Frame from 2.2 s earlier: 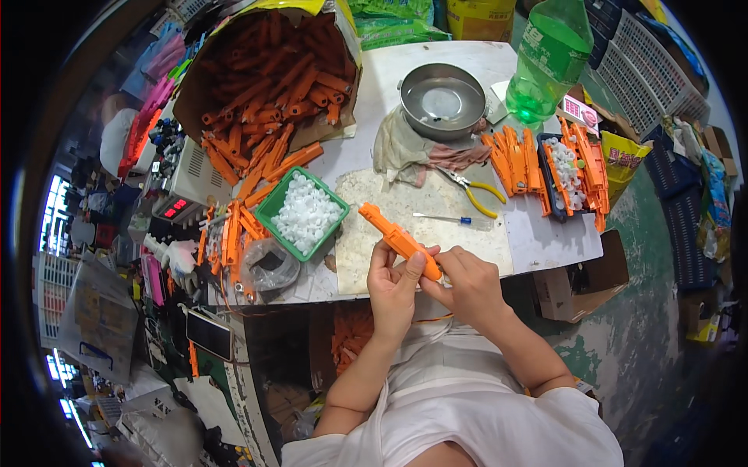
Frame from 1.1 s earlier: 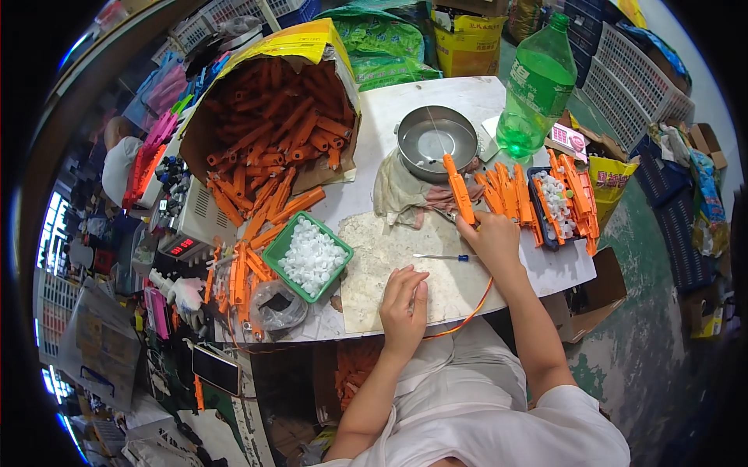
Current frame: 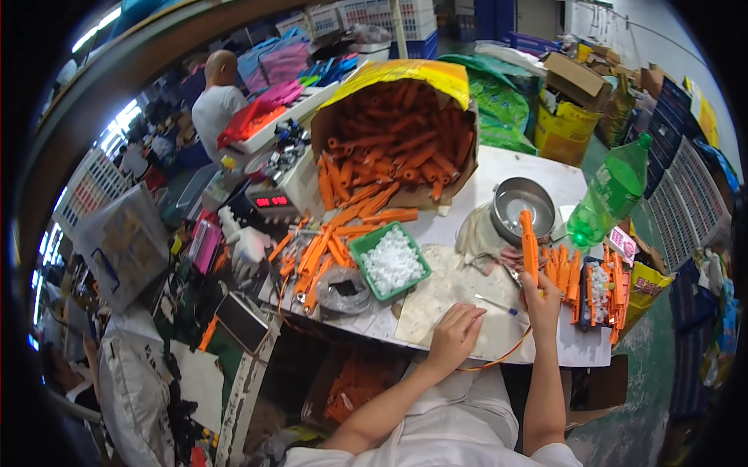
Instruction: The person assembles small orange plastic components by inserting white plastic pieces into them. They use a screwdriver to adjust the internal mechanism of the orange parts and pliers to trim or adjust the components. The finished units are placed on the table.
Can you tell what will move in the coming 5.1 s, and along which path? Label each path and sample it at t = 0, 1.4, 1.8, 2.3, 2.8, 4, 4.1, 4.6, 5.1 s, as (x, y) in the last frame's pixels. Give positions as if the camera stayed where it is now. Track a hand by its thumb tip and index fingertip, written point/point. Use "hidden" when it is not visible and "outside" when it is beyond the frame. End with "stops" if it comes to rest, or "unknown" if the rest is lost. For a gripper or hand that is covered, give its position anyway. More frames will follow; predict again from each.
orange plastic housing with inner mechanism: (529, 248) (501, 290) (500, 300) (529, 252) (526, 255) (526, 254) (525, 255) (526, 255) (459, 308)
red and yellow power wire: (500, 357) (487, 360) (488, 364) (504, 359) (500, 362) (500, 362) (499, 362) (500, 362) (469, 386)
left hand: (479, 319)/(482, 313) (490, 272)/(498, 262) (490, 281)/(498, 270) (493, 334)/(501, 302) (481, 324)/(480, 314) (483, 325)/(484, 320) (482, 326)/(483, 321) (482, 327)/(484, 322) (465, 312)/(454, 283)
right hand: (523, 276)/(519, 284) (484, 313)/(511, 309) (490, 310)/(511, 314) (519, 279)/(529, 288) (517, 278)/(528, 288) (516, 277)/(525, 288) (515, 277)/(525, 288) (515, 277)/(524, 288) (469, 347)/(479, 339)

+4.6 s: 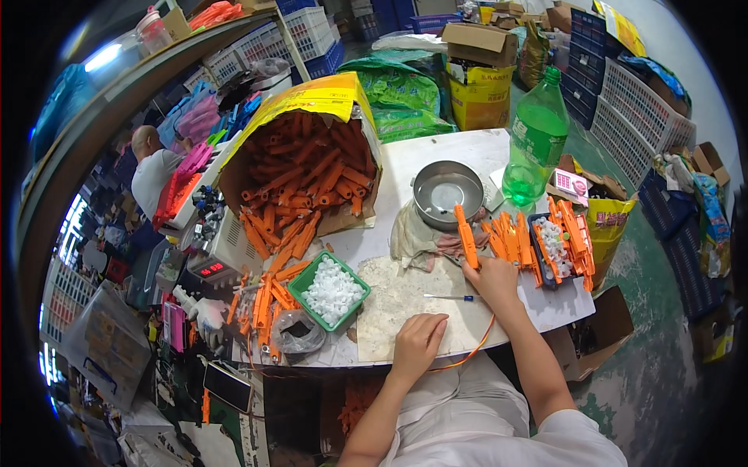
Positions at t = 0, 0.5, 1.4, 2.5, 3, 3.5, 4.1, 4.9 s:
orange plastic housing with inner mechanism: (466, 237) (411, 315) (413, 340) (426, 344) (421, 337) (422, 336) (431, 337) (412, 328)
small screwdriver with blue and clear handle: (459, 298) (459, 298) (445, 315) (462, 346) (466, 349) (461, 356) (458, 338) (452, 310)
red and yellow power wire: (473, 351) (443, 387) (427, 358) stops
left hand: (442, 324)/(443, 319) (417, 317)/(400, 291) (421, 343)/(419, 315) (437, 356)/(438, 325) (431, 344)/(431, 318) (431, 341)/(430, 317) (439, 339)/(443, 321) (413, 337)/(412, 315)
right hand: (462, 263)/(476, 269) (433, 349)/(441, 337) (462, 320)/(460, 313) (475, 347)/(471, 355) (477, 354)/(473, 351) (472, 357)/(467, 361) (480, 340)/(476, 333) (468, 325)/(462, 309)

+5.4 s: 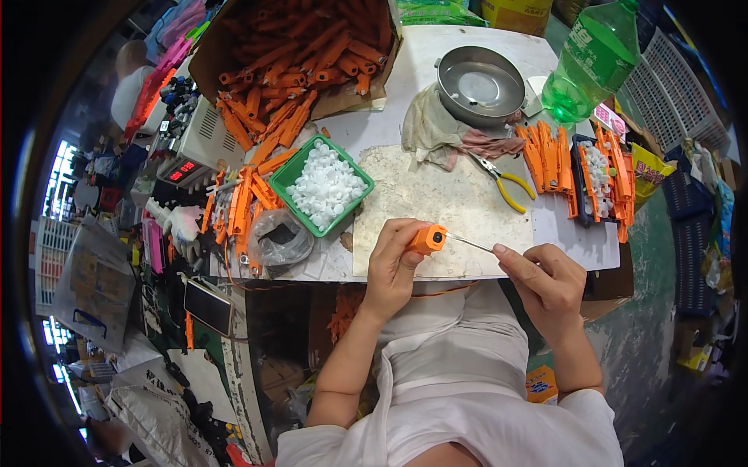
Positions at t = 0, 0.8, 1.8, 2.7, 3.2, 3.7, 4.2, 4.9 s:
orange plastic housing with inner mechanism: (429, 239) (431, 242) (431, 242) (433, 260) (427, 249) (435, 257) (430, 251) (416, 244)
small screwdriver with blue and clear handle: (483, 248) (479, 250) (479, 256) (472, 271) (469, 281) (472, 286) (469, 291) (489, 254)
left hand: (424, 254)/(427, 224) (422, 253)/(427, 227) (424, 255)/(426, 230) (441, 272)/(437, 234) (435, 255)/(427, 222) (443, 263)/(431, 231) (439, 258)/(429, 224) (424, 248)/(415, 218)
right hand: (516, 272)/(497, 248) (497, 272)/(489, 251) (495, 273)/(487, 257) (488, 283)/(482, 272) (482, 293)/(476, 280) (488, 297)/(480, 286) (481, 299)/(477, 296) (503, 271)/(500, 256)

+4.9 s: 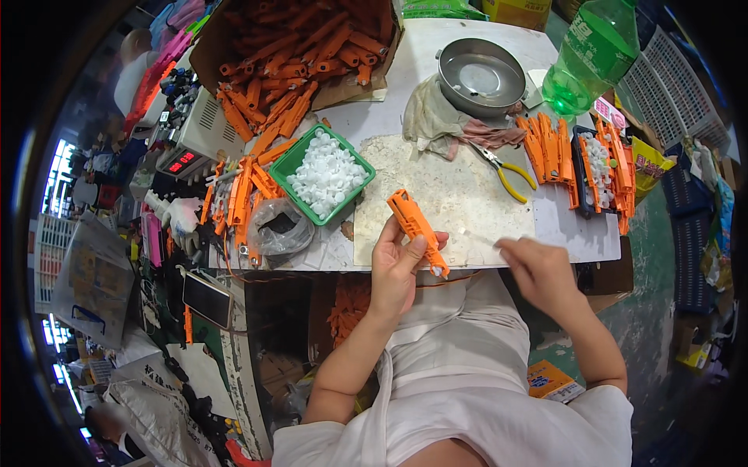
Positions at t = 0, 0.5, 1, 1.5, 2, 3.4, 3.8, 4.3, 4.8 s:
orange plastic housing with inner mechanism: (417, 232) (429, 232) (437, 243) (434, 246) (428, 247) (441, 244) (442, 243) (438, 242) (445, 242)
orange plastic cover half: hidden hidden (435, 194) (450, 185) stops
small screwdriver with blue and clear handle: (491, 243) (513, 206) stops
white plastic plunger piece: hidden hidden (454, 240) (444, 238) hidden (467, 240) (482, 227) hidden hidden
left hand: (425, 236)/(416, 207) (419, 241)/(393, 206) (408, 254)/(401, 222) (409, 261)/(408, 241) (410, 260)/(408, 241) (406, 254)/(404, 239) (406, 254)/(406, 238) (415, 257)/(415, 242) (431, 249)/(433, 239)
right hand: (505, 260)/(501, 245) (446, 254)/(443, 223) (451, 210)/(451, 188) (454, 257)/(457, 237) (450, 250)/(446, 241) (483, 246)/(483, 235) (501, 231)/(502, 221) (462, 252)/(465, 244) (456, 248)/(459, 242)

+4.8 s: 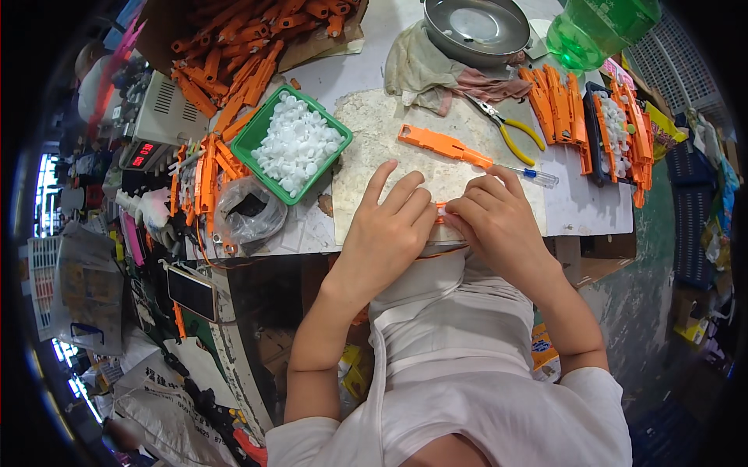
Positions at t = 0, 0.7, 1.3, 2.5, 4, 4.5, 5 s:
orange plastic housing with inner mechanism: (441, 212) (427, 212) (425, 215) (429, 215) (431, 216) stops
left hand: (425, 221)/(426, 210) (416, 229)/(409, 223) (404, 228)/(401, 213) (423, 225)/(423, 201) (419, 236)/(421, 221) (425, 234)/(426, 220) (423, 239)/(427, 216)
right hand: (454, 219)/(457, 212) (437, 233)/(443, 222) (447, 222)/(449, 212) (442, 228)/(440, 202) (441, 228)/(435, 207) (466, 221)/(466, 207) (463, 219)/(463, 212)

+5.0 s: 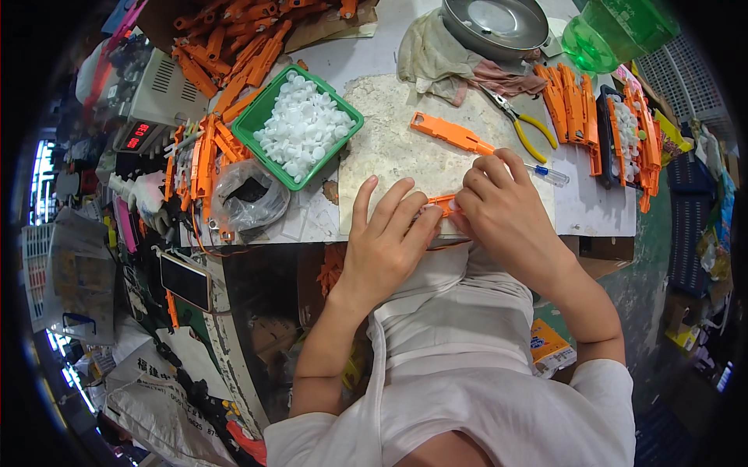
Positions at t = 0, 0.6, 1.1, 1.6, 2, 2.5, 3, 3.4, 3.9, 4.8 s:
left hand: (431, 231)/(437, 208) (431, 234)/(433, 198) (433, 232)/(434, 200) (443, 238)/(442, 227) (440, 234)/(439, 224) (429, 235)/(427, 218) (444, 247)/(444, 224) (442, 244)/(445, 223) (437, 245)/(441, 224) (418, 208)/(419, 197)
right hand: (472, 212)/(473, 205) (461, 204)/(463, 193) (463, 204)/(468, 195) (457, 223)/(457, 216) (464, 237)/(471, 222) (457, 213)/(462, 203) (457, 214)/(458, 201) (458, 218)/(454, 198) (456, 223)/(452, 198) (439, 222)/(440, 195)

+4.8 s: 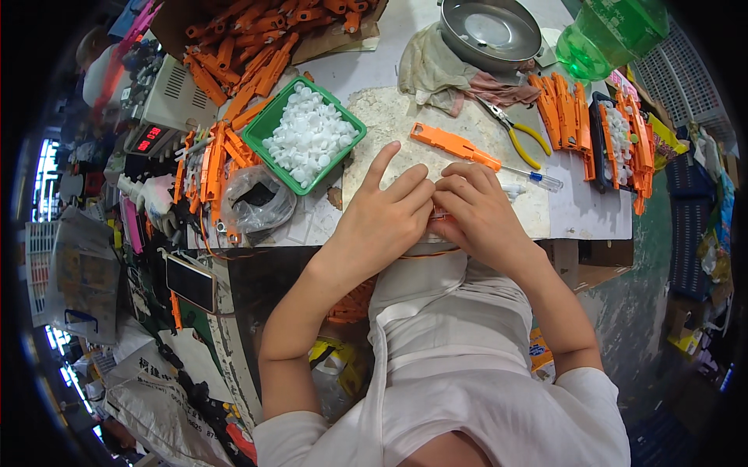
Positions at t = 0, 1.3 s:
orange plastic housing with inner mechanism: (439, 215) (507, 216)
left hand: (418, 214)/(419, 203) (614, 170)/(618, 161)
right hand: (438, 227)/(439, 201) (620, 234)/(612, 236)

